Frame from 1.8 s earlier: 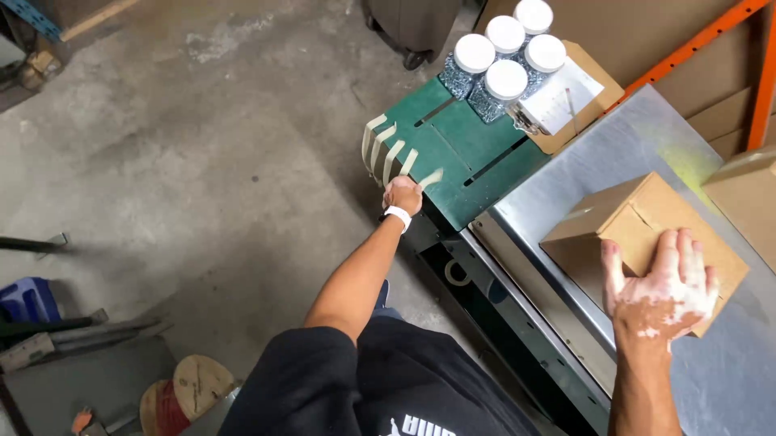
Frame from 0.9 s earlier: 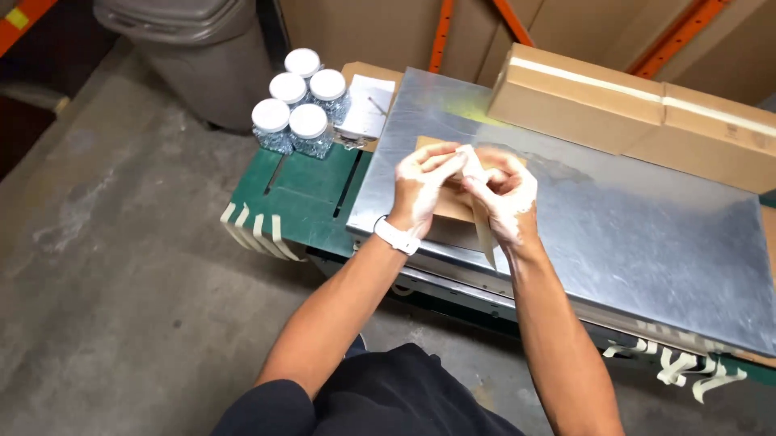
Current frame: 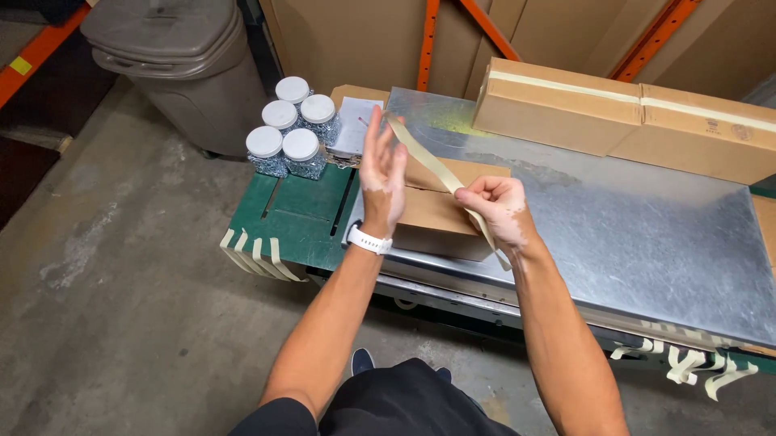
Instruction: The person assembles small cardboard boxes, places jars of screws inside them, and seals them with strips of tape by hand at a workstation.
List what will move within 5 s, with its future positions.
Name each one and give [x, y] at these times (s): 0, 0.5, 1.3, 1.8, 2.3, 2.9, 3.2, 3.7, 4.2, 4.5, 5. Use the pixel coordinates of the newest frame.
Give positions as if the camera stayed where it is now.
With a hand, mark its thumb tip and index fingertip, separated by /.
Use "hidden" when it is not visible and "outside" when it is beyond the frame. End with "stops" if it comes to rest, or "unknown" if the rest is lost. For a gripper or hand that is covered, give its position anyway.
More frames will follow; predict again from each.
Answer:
small cardboard box: [449, 207] [449, 207] [449, 207] [449, 207] [455, 208] [452, 202] [452, 202] [447, 201] [495, 196] [676, 184] outside
strip of masking tape: [449, 182] [447, 184] [435, 184] [448, 189] [456, 189] [448, 183] [458, 191] [456, 195] [490, 192] [649, 173] outside
left hand: [404, 145]/[374, 112] [376, 150]/[346, 138] [388, 175]/[391, 182] [394, 178]/[393, 187] [401, 184]/[397, 197] [415, 170]/[399, 180] [414, 175]/[399, 177] [417, 202]/[394, 182] [482, 203]/[439, 182] [671, 182]/[604, 161] outside/[771, 69]
right hand: [455, 194]/[461, 201] [462, 181]/[469, 195] [453, 177]/[466, 189] [492, 195]/[506, 204] [506, 197]/[502, 216] [463, 202]/[462, 183] [466, 227]/[484, 197] [494, 224]/[498, 205] [534, 229]/[538, 206] [692, 214]/[697, 192] outside

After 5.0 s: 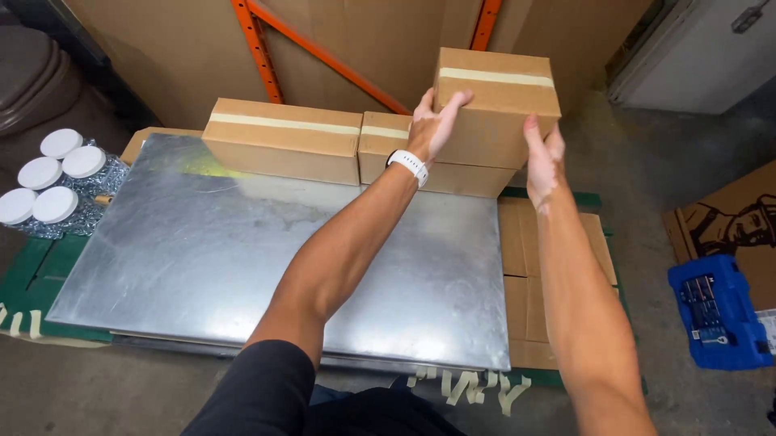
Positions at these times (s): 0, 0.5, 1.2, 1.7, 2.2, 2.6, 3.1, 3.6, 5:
small cardboard box: [493, 107] [470, 107] stops
small cardboard box: [533, 269] [533, 269] [543, 269] [670, 263] [258, 223] [114, 221] [164, 222] [142, 266] [141, 267]
strip of masking tape: [496, 78] [466, 67] stops
left hand: [471, 94]/[432, 89] [502, 169]/[450, 124] [537, 347]/[543, 310] [621, 353]/[603, 208] [249, 315]/[198, 211] [88, 290]/[56, 168] [119, 239]/[145, 214] [115, 270]/[100, 217] [50, 334]/[51, 335]
right hand: [531, 113]/[545, 106] [586, 194]/[590, 173] [597, 317]/[601, 320] [670, 290]/[656, 293] [230, 273]/[233, 264] [216, 209]/[231, 184] [227, 217]/[236, 226] [164, 252]/[185, 197] [130, 242]/[158, 243]

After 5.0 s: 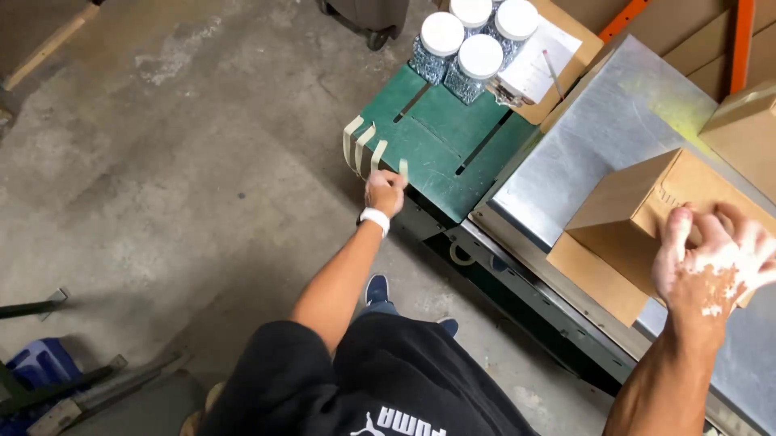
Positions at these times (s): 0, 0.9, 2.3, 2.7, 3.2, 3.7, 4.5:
small cardboard box: [661, 236] [694, 247] [678, 228] [685, 225] [674, 222] [669, 222] [685, 228]
strip of masking tape: [401, 173] [728, 183] [704, 203] [711, 205] [705, 212] [701, 209] [720, 213]
left hand: [399, 181]/[398, 181] [708, 158]/[704, 147] [651, 155]/[595, 139] [681, 156]/[623, 155] [670, 156]/[620, 151] [677, 158]/[630, 160] [678, 161]/[619, 159]
right hand: [681, 211]/[685, 219] [714, 223]/[704, 234] [741, 240]/[733, 250] [738, 242]/[730, 251] [733, 255]/[719, 269] [714, 253]/[688, 265] [745, 248]/[771, 238]

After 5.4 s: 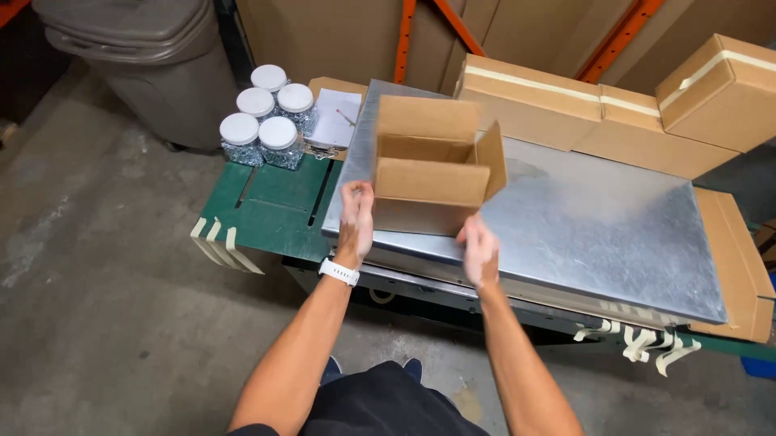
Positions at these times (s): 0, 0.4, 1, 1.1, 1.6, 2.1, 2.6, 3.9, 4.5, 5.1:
small cardboard box: [432, 170] [420, 176] [411, 200] [411, 198] [417, 199] [428, 202] [402, 194] [418, 166] [414, 169] [376, 184]
white-lidded jar of screws: [280, 143] [280, 143] [280, 143] [280, 143] [280, 143] [293, 151] [371, 75] [415, 192] hidden hidden
left hand: [364, 180]/[371, 177] [376, 165]/[367, 164] [359, 178]/[349, 168] [358, 173]/[367, 166] [295, 147]/[269, 134] [289, 145]/[300, 133] [366, 128]/[327, 46] [393, 218]/[387, 199] [381, 176]/[369, 148] [225, 256]/[225, 255]
right hand: [475, 217]/[463, 239] [463, 163]/[464, 173] [435, 249]/[441, 161] [436, 247]/[438, 161] [449, 254]/[452, 170] [482, 234]/[463, 168] [433, 243]/[464, 164] [431, 239]/[447, 207] [401, 213]/[411, 176] [368, 207]/[396, 172]

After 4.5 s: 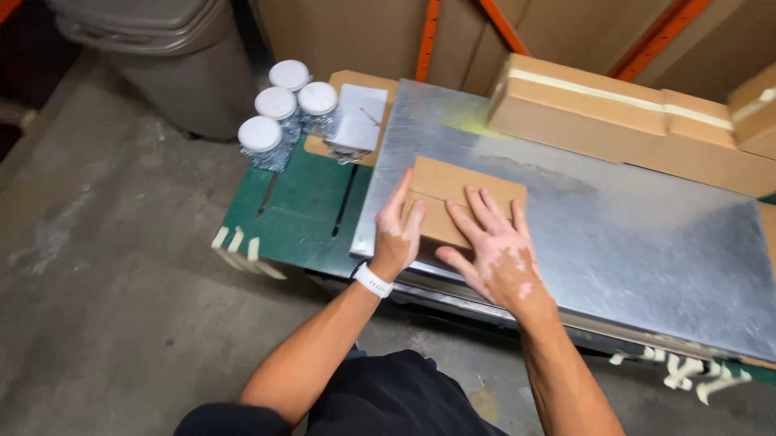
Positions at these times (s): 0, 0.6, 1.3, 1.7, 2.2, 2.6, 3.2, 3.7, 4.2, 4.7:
small cardboard box: [464, 208] [423, 230] [454, 216] [471, 219] [471, 219] [471, 219] [465, 213] [463, 217] [469, 209] [478, 220]
strip of masking tape: [256, 256] [261, 258] [397, 230] [447, 184] [452, 183] [455, 195] [463, 199] [468, 205] [472, 200] [476, 203]
left hand: [419, 201]/[407, 168] [247, 261]/[248, 258] [392, 256]/[385, 246] [444, 170]/[440, 160] [421, 158]/[415, 157] [406, 172]/[401, 187] [407, 181]/[380, 176] [431, 187]/[410, 191] [431, 185]/[414, 191] [409, 205]/[417, 200]
right hand: [443, 247]/[454, 204] [406, 241]/[439, 203] [450, 213]/[448, 204] [461, 220]/[462, 224] [508, 209]/[515, 218] [507, 213]/[514, 222] [508, 214]/[521, 230] [505, 233]/[500, 248] [465, 238]/[490, 210] [511, 260]/[533, 225]

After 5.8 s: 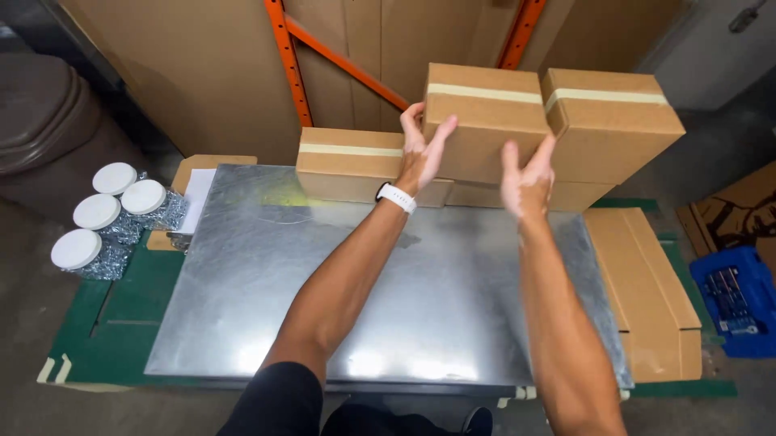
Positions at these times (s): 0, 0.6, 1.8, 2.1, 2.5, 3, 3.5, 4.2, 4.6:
small cardboard box: [485, 124] [465, 127] [465, 127] [465, 127] [465, 127] [465, 127] [465, 127] hidden hidden
long cardboard box: [649, 291] [621, 289] [553, 352] [417, 339] [356, 296] [275, 270] [220, 314] [191, 321] [196, 320]
strip of masking tape: [485, 93] [467, 87] [467, 87] [467, 87] [467, 87] [467, 87] [467, 87] hidden hidden
left hand: [457, 111]/[424, 100] [599, 301]/[579, 283] [454, 335]/[407, 288] [287, 325]/[283, 293] [263, 291]/[266, 250] [195, 254]/[191, 223] [161, 274]/[163, 265] [141, 290]/[145, 273] [77, 372]/[78, 370]
right hand: [518, 137]/[547, 130] [669, 298]/[683, 299] [669, 280]/[622, 284] [555, 307]/[541, 292] [510, 259]/[480, 260] [361, 263]/[381, 230] [312, 301]/[305, 282] [186, 310]/[191, 320] [228, 292]/[231, 297]

